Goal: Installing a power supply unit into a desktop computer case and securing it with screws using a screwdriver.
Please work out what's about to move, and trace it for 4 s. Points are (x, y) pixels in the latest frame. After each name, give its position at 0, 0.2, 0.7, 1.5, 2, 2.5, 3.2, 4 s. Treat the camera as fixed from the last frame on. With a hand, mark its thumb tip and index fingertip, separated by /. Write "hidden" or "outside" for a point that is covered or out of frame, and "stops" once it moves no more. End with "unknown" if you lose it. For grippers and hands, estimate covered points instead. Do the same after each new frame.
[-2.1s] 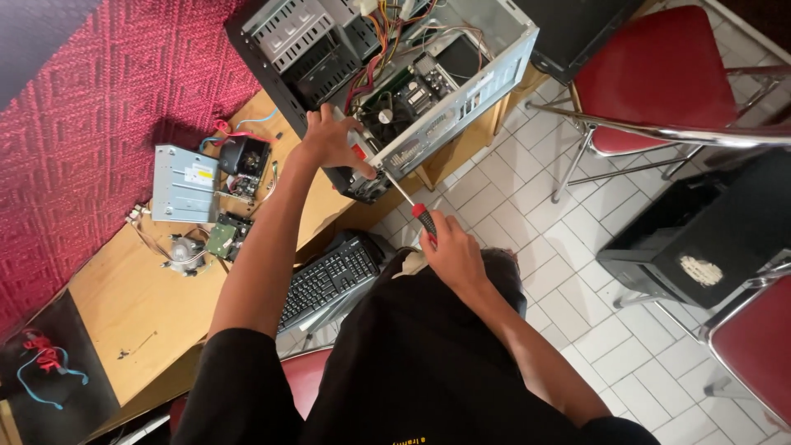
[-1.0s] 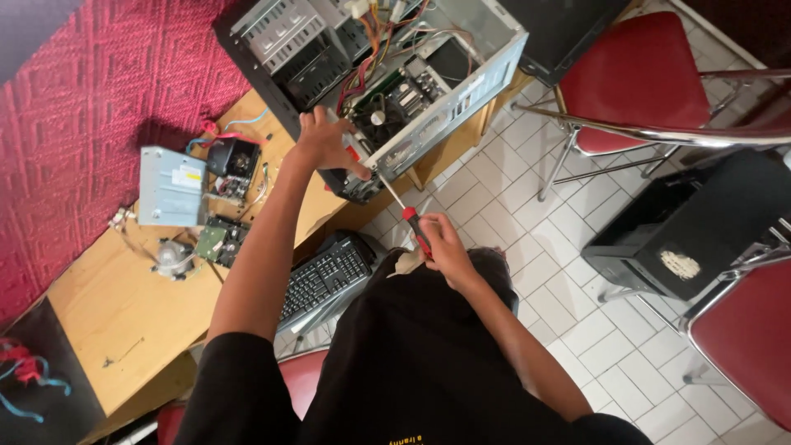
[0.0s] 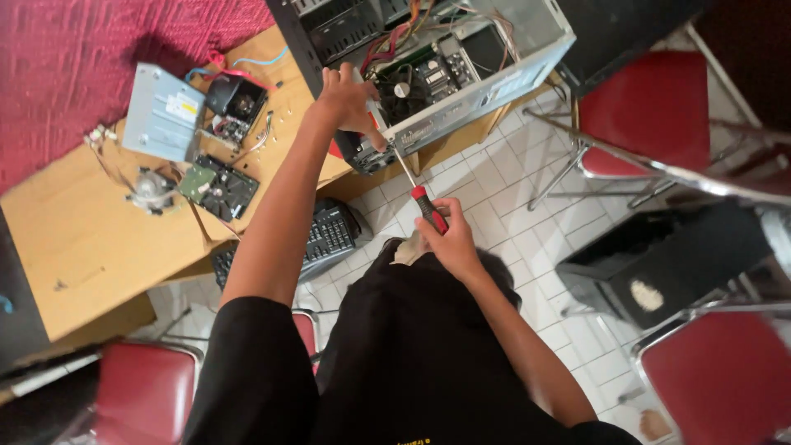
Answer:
left hand: (383, 150)/(378, 97) (386, 150)/(380, 98) (386, 156)/(376, 73) (387, 154)/(365, 69) (396, 143)/(366, 67) (394, 149)/(368, 70) stops
right hand: (419, 220)/(432, 207) (433, 208)/(421, 213) (447, 194)/(435, 208) (430, 199)/(416, 205) (427, 194)/(417, 203) (426, 208)/(430, 206) (436, 190)/(426, 204) (426, 208)/(413, 214)

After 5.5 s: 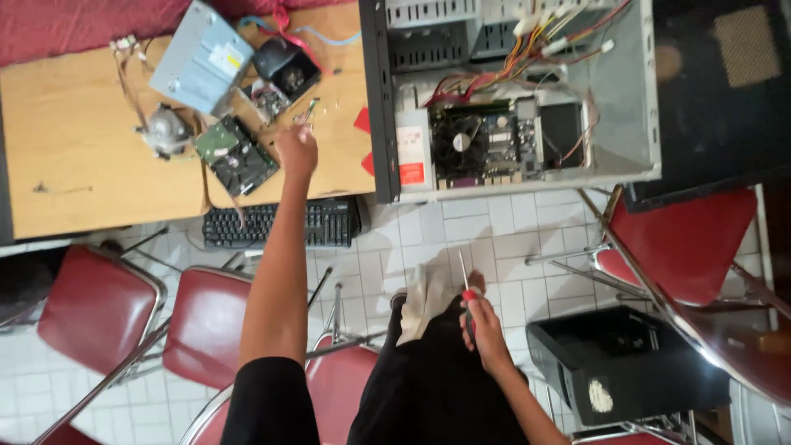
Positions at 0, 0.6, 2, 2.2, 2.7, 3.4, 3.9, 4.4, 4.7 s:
red and black screwdriver: (468, 295) (482, 295) (481, 308) (480, 309) (437, 307) (409, 136) (400, 141) (396, 143) (394, 144)
left hand: (301, 132)/(307, 122) (287, 153)/(284, 137) (284, 136)/(286, 138) (281, 138)/(287, 136) (295, 140)/(297, 128) (296, 123)/(297, 119) (295, 106)/(297, 108) (339, 110)/(344, 98) (339, 107)/(343, 95)
right hand: (472, 298)/(460, 303) (485, 299)/(474, 307) (483, 313)/(474, 320) (482, 313)/(472, 320) (437, 315)/(435, 307) (410, 155)/(419, 138) (409, 157)/(412, 140) stops

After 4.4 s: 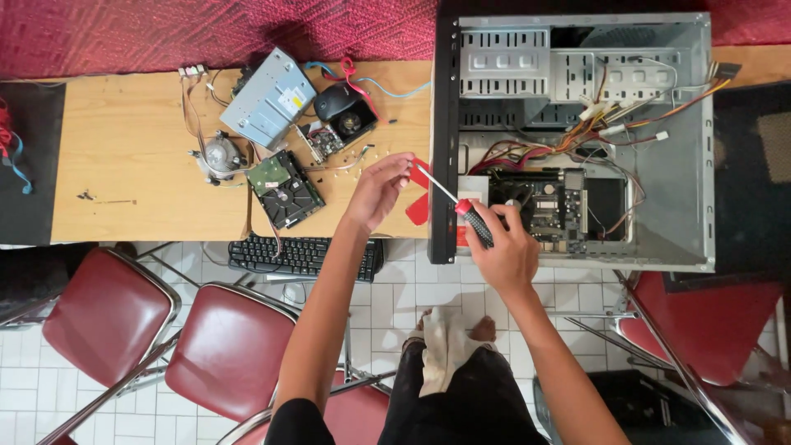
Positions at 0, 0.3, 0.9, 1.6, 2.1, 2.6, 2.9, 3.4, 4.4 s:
red and black screwdriver: (461, 205) (459, 207) (459, 205) (443, 330) stops
small metal screw: (412, 162) (411, 167) (410, 162) (431, 278) (441, 267) (440, 266) hidden hidden hidden
left hand: (406, 165)/(412, 154) (408, 163)/(412, 151) (412, 164)/(416, 155) (427, 273)/(419, 266) (439, 267)/(427, 261) (440, 269)/(425, 262) (452, 328)/(463, 300) (452, 340)/(461, 312) (451, 343)/(456, 324)
right hand: (469, 223)/(475, 207) (469, 225)/(474, 207) (468, 224)/(474, 207) (439, 355)/(443, 334) (441, 348)/(433, 336) (432, 357)/(429, 340) (431, 354)/(426, 341) (437, 357)/(437, 350) (452, 356)/(433, 355)

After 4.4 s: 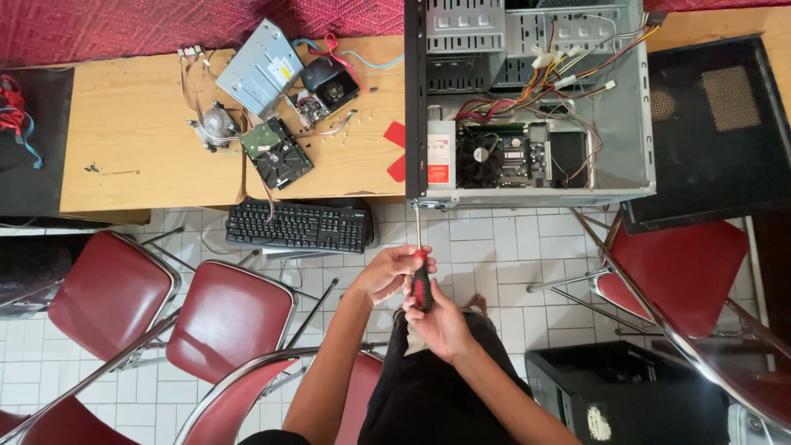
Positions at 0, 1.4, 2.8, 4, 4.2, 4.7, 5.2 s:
left hand: (428, 261)/(433, 249) (435, 264)/(440, 249) (434, 260)/(434, 251) (310, 157)/(311, 146) (309, 153)/(311, 145) (326, 142)/(326, 142) (391, 211)/(395, 208)
right hand: (429, 275)/(413, 277) (411, 282)/(418, 275) (420, 270)/(412, 270) (417, 271)/(406, 268) (410, 270)/(402, 268) (410, 270)/(405, 264) (433, 267)/(418, 273)

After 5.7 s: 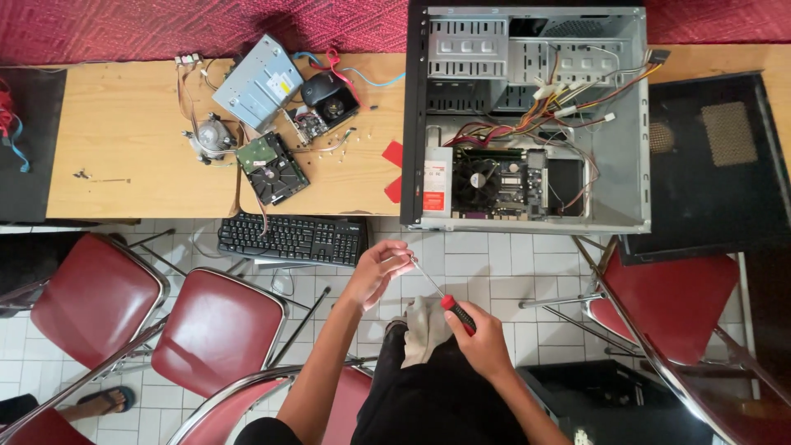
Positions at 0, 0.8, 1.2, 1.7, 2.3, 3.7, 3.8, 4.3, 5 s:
red and black screwdriver: (446, 300) (454, 297) (447, 283) (444, 280) (443, 281) (449, 283) (449, 281) stops
small metal screw: (412, 257) (446, 254) (438, 240) (438, 238) hidden hidden hidden hidden hidden
left hand: (407, 258)/(407, 248) (444, 249)/(437, 247) (438, 239)/(430, 239) (437, 239)/(427, 237) (453, 284)/(456, 269) (459, 282)/(458, 273) (462, 280)/(461, 271) (459, 286)/(458, 273) (454, 282)/(455, 273)
right hand: (448, 315)/(447, 320) (448, 325)/(457, 299) (435, 317)/(450, 288) (440, 311)/(449, 282) (430, 300)/(443, 289) (453, 289)/(454, 294) (448, 291)/(453, 293) (448, 290)/(447, 290) (436, 298)/(442, 292)

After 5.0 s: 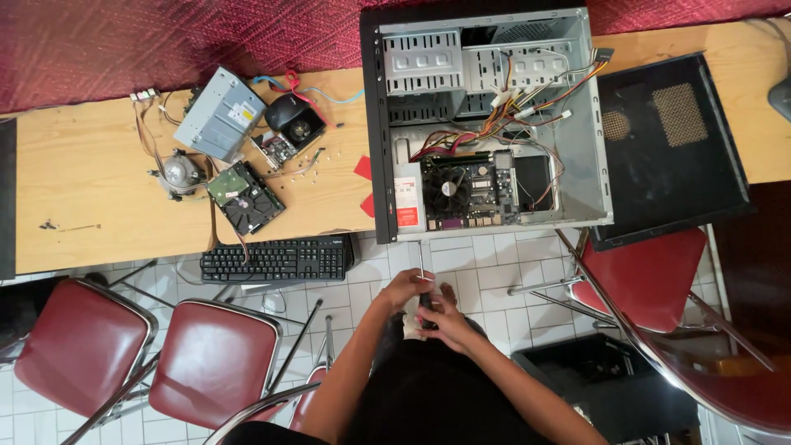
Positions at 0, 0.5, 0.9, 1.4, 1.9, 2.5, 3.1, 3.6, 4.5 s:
red and black screwdriver: (424, 286) (425, 285) (422, 285) (427, 284) (432, 303) (454, 315) (450, 302) (427, 299) (427, 307)
left hand: (435, 288)/(435, 278) (435, 291)/(434, 277) (430, 289)/(430, 276) (437, 287)/(433, 277) (350, 244)/(350, 245) (320, 96)/(319, 99) (338, 106)/(335, 111) (378, 264)/(377, 260) (393, 273)/(390, 262)
right hand: (418, 306)/(424, 299) (419, 306)/(424, 297) (413, 309)/(421, 299) (416, 307)/(428, 299) (434, 323)/(438, 305) (452, 335)/(458, 329) (446, 320)/(456, 319) (429, 313)/(438, 313) (433, 320)/(439, 321)

